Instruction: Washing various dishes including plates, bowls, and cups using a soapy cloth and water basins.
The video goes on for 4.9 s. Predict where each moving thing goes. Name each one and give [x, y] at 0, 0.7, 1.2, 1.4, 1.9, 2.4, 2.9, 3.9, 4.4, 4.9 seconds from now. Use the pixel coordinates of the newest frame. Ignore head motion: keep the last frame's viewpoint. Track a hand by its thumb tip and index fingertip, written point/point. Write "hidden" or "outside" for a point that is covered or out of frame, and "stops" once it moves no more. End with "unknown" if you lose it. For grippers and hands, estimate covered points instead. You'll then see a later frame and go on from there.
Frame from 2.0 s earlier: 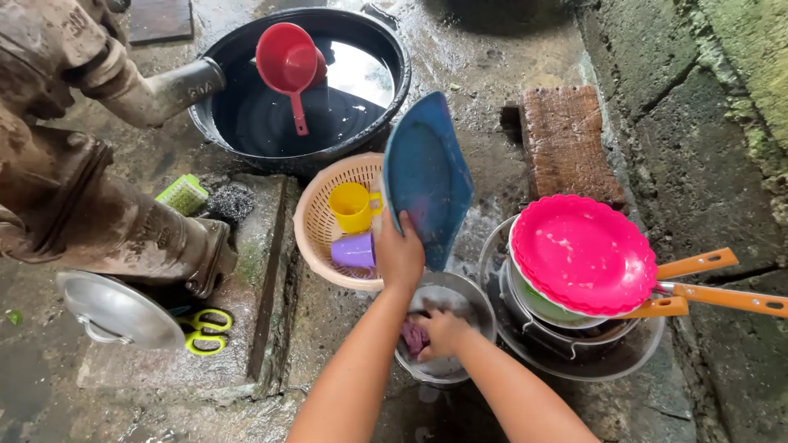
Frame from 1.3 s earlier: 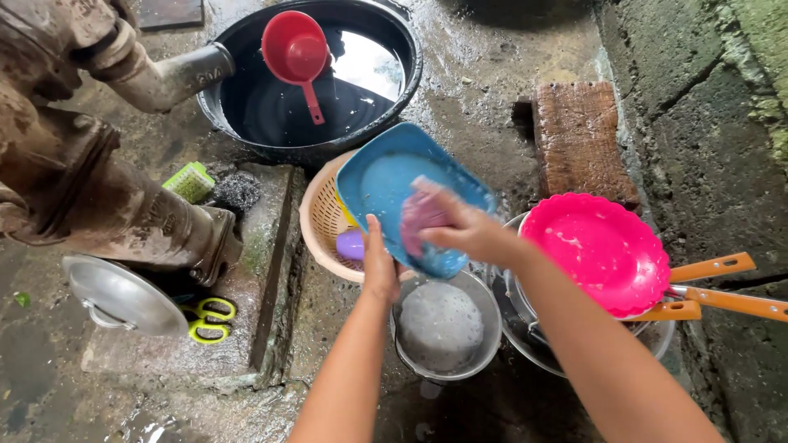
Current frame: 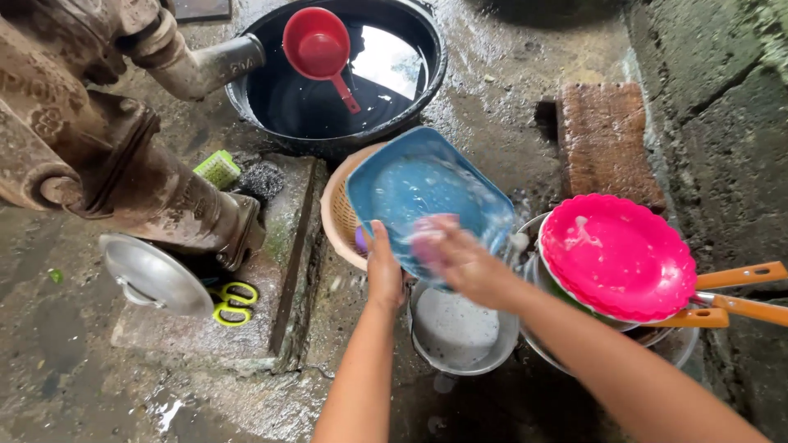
blue square plate: [428, 203] [433, 220] [438, 222] [466, 241] [467, 223] [480, 241] [481, 192] [388, 222] [481, 254] [464, 239]
pink soapy dishcloth: [431, 239] [486, 205] [432, 251] [474, 193] [418, 244] [401, 237] [584, 169] [468, 310] [486, 187] [479, 188]
left hand: [368, 217]/[390, 224] [382, 219]/[390, 222] [373, 234]/[381, 229] [392, 237]/[410, 232] [392, 222]/[410, 217] [391, 237]/[423, 235] [392, 203]/[399, 226] [379, 213]/[368, 210] [452, 230]/[457, 255] [450, 218]/[457, 224]
right hand: [432, 268]/[416, 238] [484, 222]/[481, 196] [438, 276]/[418, 255] [466, 212]/[467, 180] [412, 270]/[418, 249] [405, 267]/[394, 241] [537, 180]/[544, 147] [469, 327]/[451, 308] [483, 193]/[479, 189] [472, 212]/[477, 180]

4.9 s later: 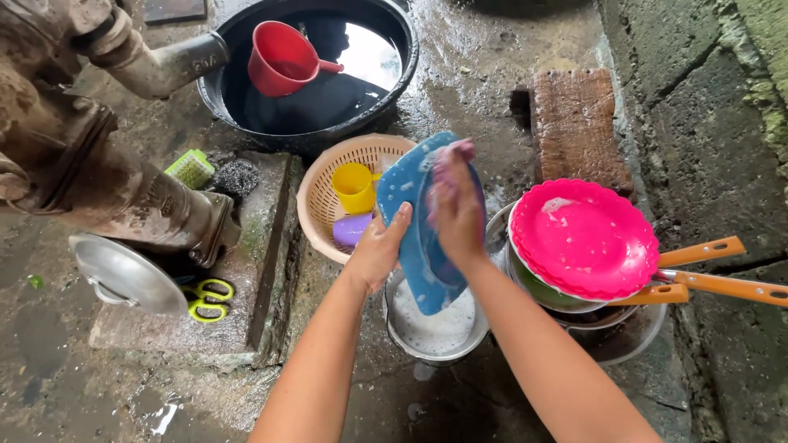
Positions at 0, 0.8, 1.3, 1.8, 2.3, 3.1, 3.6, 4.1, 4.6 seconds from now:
blue square plate: [428, 224] [446, 223] [441, 173] [449, 200] [535, 145] [597, 138] [589, 140] stops
pink soapy dishcloth: [448, 175] [480, 153] [433, 252] [426, 294] stops
pink scalloped plate: [584, 239] [584, 239] [584, 239] [584, 239] [584, 239] [584, 239] [581, 235] [600, 228] [428, 187]
left hand: [410, 203]/[421, 210] [437, 219]/[442, 199] [438, 222]/[437, 212] [440, 256]/[459, 238] [438, 234]/[455, 217] [409, 201]/[418, 187] [400, 215]/[411, 204] [389, 223]/[401, 212] [391, 208]/[380, 201]
right hand: [438, 197]/[443, 165] [488, 144]/[478, 124] [462, 193]/[440, 209] [521, 176]/[473, 198] [575, 174]/[588, 170] [626, 181]/[633, 183] [606, 214]/[619, 205] [646, 209]/[665, 200] [488, 168]/[494, 155]

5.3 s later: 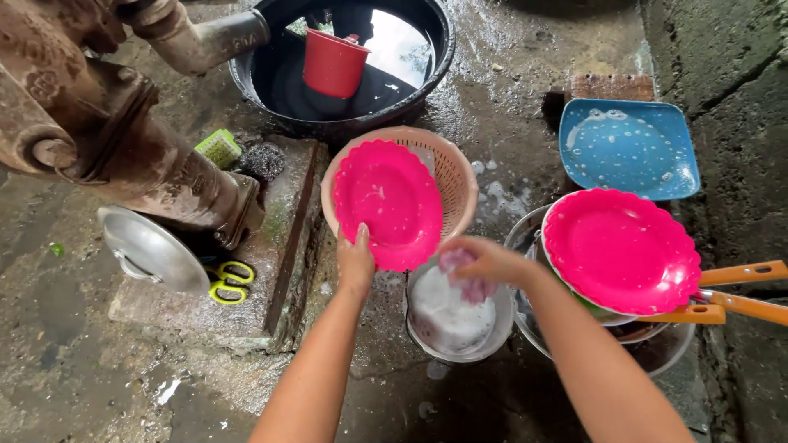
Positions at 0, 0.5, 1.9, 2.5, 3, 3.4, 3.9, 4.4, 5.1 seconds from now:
pink soapy dishcloth: [465, 273] [477, 206] [446, 242] [455, 218] [435, 228] [472, 217] [455, 242] [413, 274] [464, 282]
pink scalloped plate: [388, 204] [484, 263] [425, 240] [473, 256] [478, 264] [455, 248] [437, 244] [457, 272] [408, 245]
left hand: [371, 223]/[356, 218] [422, 235]/[429, 236] [369, 227]/[390, 230] [403, 238]/[410, 234] [406, 239]/[414, 239] [392, 224]/[410, 225] [371, 223]/[394, 227] [397, 225]/[415, 243] [385, 199]/[382, 202]
right hand: [459, 280]/[441, 258] [458, 219]/[474, 187] [441, 269]/[431, 242] [431, 236]/[439, 198] [420, 246]/[422, 216] [463, 225]/[463, 208] [448, 261]/[436, 233] [414, 305]/[405, 247] [464, 266]/[459, 274]

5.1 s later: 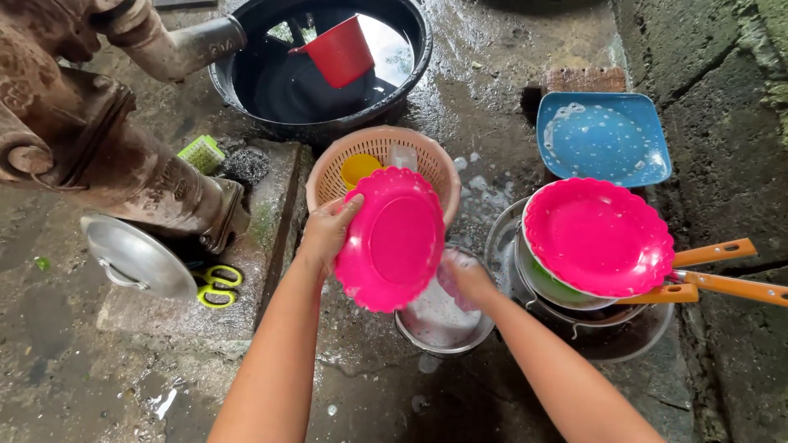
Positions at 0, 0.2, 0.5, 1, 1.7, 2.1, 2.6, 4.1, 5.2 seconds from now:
pink soapy dishcloth: [452, 276] [445, 303] [468, 294] [450, 193] [441, 220] [440, 216] [478, 213] [548, 161] [471, 190]
pink scalloped plate: [390, 239] [401, 225] [398, 217] [461, 238] [451, 241] [451, 245] [436, 185] [370, 177] [456, 225]
left hand: [367, 195]/[366, 199] [376, 193]/[376, 193] [376, 185]/[371, 180] [445, 221]/[448, 206] [441, 260]/[453, 231] [443, 257]/[455, 226] [426, 202]/[421, 175] [333, 157]/[335, 152] [408, 191]/[413, 190]
right hand: [452, 260]/[446, 268] [439, 312]/[435, 287] [450, 287]/[446, 292] [452, 195]/[444, 182] [435, 206]/[448, 213] [425, 213]/[443, 214] [472, 208]/[477, 204] [567, 135]/[572, 129] [467, 204]/[467, 183]

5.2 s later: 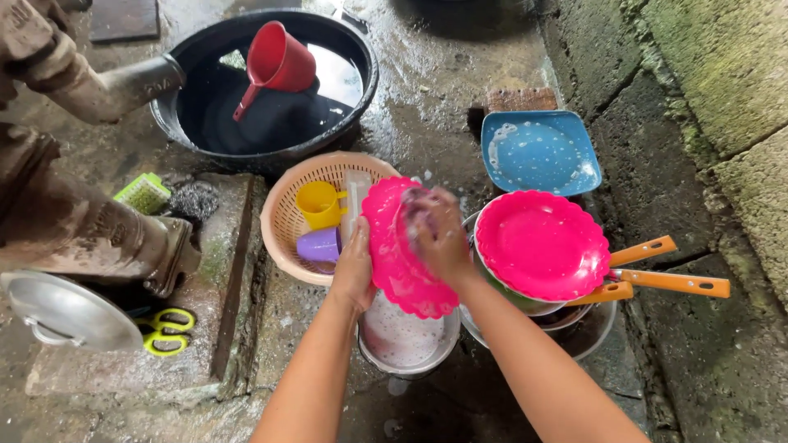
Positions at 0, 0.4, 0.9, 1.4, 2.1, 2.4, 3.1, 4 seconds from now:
pink soapy dishcloth: [420, 212] [395, 215] [379, 227] [427, 239] [411, 253] [368, 227] [376, 255] [409, 309]
pink scalloped plate: [409, 247] [394, 240] [397, 221] [367, 234] [351, 188] [398, 208] [375, 222] [413, 200]
left hand: [358, 218]/[365, 216] [371, 206]/[386, 205] [353, 200]/[364, 196] [304, 205]/[335, 215] [328, 215]/[336, 232] [349, 219]/[349, 215] [344, 214]/[340, 207] [336, 201]/[335, 201]
right hand: [418, 226]/[415, 206] [385, 245]/[383, 216] [372, 264]/[364, 238] [424, 244]/[419, 224] [393, 238]/[410, 245] [368, 238]/[359, 229] [380, 260]/[383, 248] [466, 204]/[471, 206]

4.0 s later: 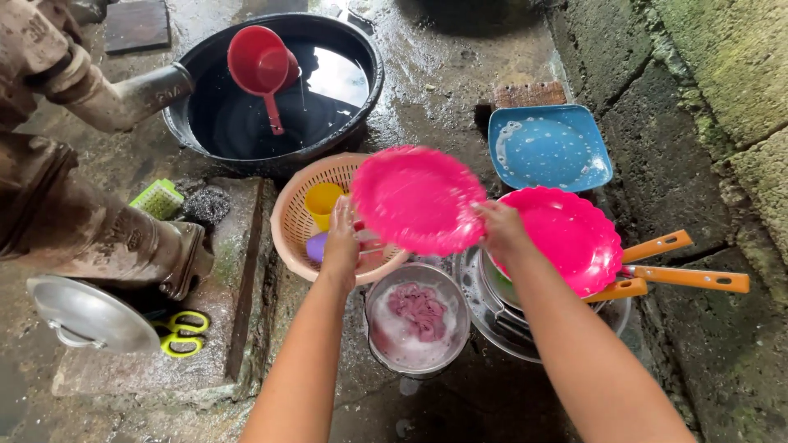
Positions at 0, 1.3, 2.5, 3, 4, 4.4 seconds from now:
pink soapy dishcloth: [416, 310] [416, 310] [407, 323] [403, 325] [421, 233] [386, 285]
pink scalloped plate: [420, 201] [551, 146] stops
pink scalloped plate: [557, 241] [551, 243] [346, 224] [347, 225] [389, 254] [385, 251]
left hand: [343, 203]/[343, 203] [365, 238]/[372, 234] [318, 233]/[313, 235] [320, 234]/[316, 238] [349, 240]/[364, 238] [331, 238]/[351, 239]
right hand: [473, 203]/[478, 205] [604, 223]/[620, 219] [415, 319]/[412, 313] [415, 325]/[404, 317] [423, 246]/[421, 231] [386, 297]/[383, 285]

